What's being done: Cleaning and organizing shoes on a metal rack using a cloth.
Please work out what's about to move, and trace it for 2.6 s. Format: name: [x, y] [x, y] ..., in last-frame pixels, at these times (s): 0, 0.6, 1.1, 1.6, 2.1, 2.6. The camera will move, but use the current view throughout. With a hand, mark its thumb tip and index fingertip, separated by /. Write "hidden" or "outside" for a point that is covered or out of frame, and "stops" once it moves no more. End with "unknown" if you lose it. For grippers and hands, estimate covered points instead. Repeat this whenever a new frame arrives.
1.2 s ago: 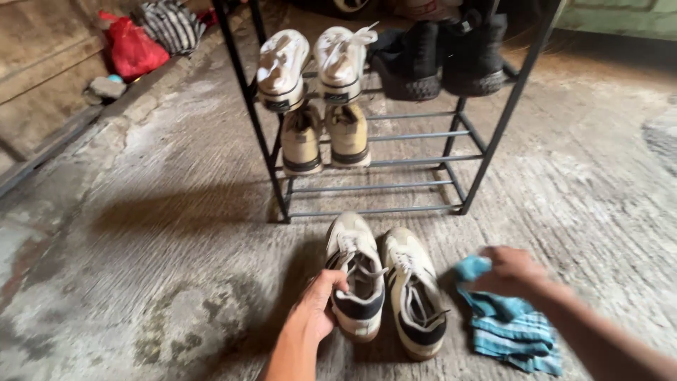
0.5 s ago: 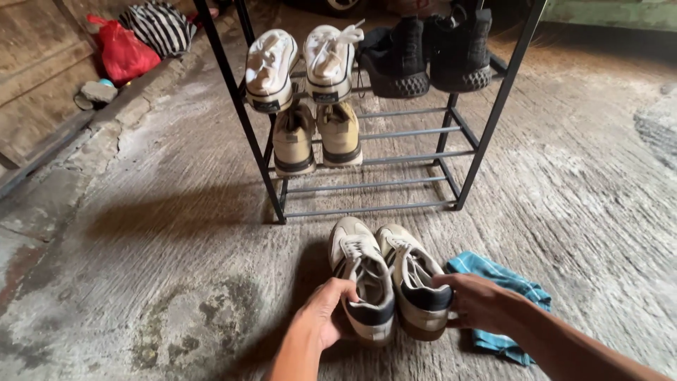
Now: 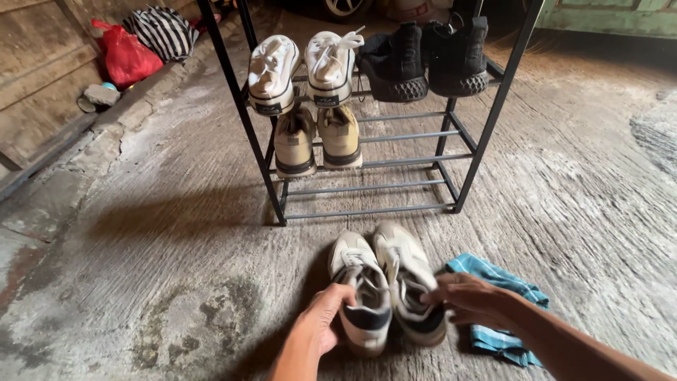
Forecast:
white sneaker with black stripes: [360, 291] [370, 272] [386, 248] [359, 244] [427, 262] [376, 266]
white sneaker with black stripes: [410, 284] [431, 332] stops
blue striped cloth: [497, 302] [491, 264] [398, 195] [424, 256] [383, 199] [413, 261]
left hand: [354, 304]/[354, 294] [347, 285]/[367, 284] [368, 245]/[391, 243] [329, 235]/[375, 228] [378, 237]/[413, 232] [365, 230]/[400, 227]
right hand: [426, 296]/[426, 291] [494, 233]/[511, 229] [409, 219]/[420, 223] [438, 223]/[427, 221] [419, 205]/[397, 192] [466, 250]/[415, 261]

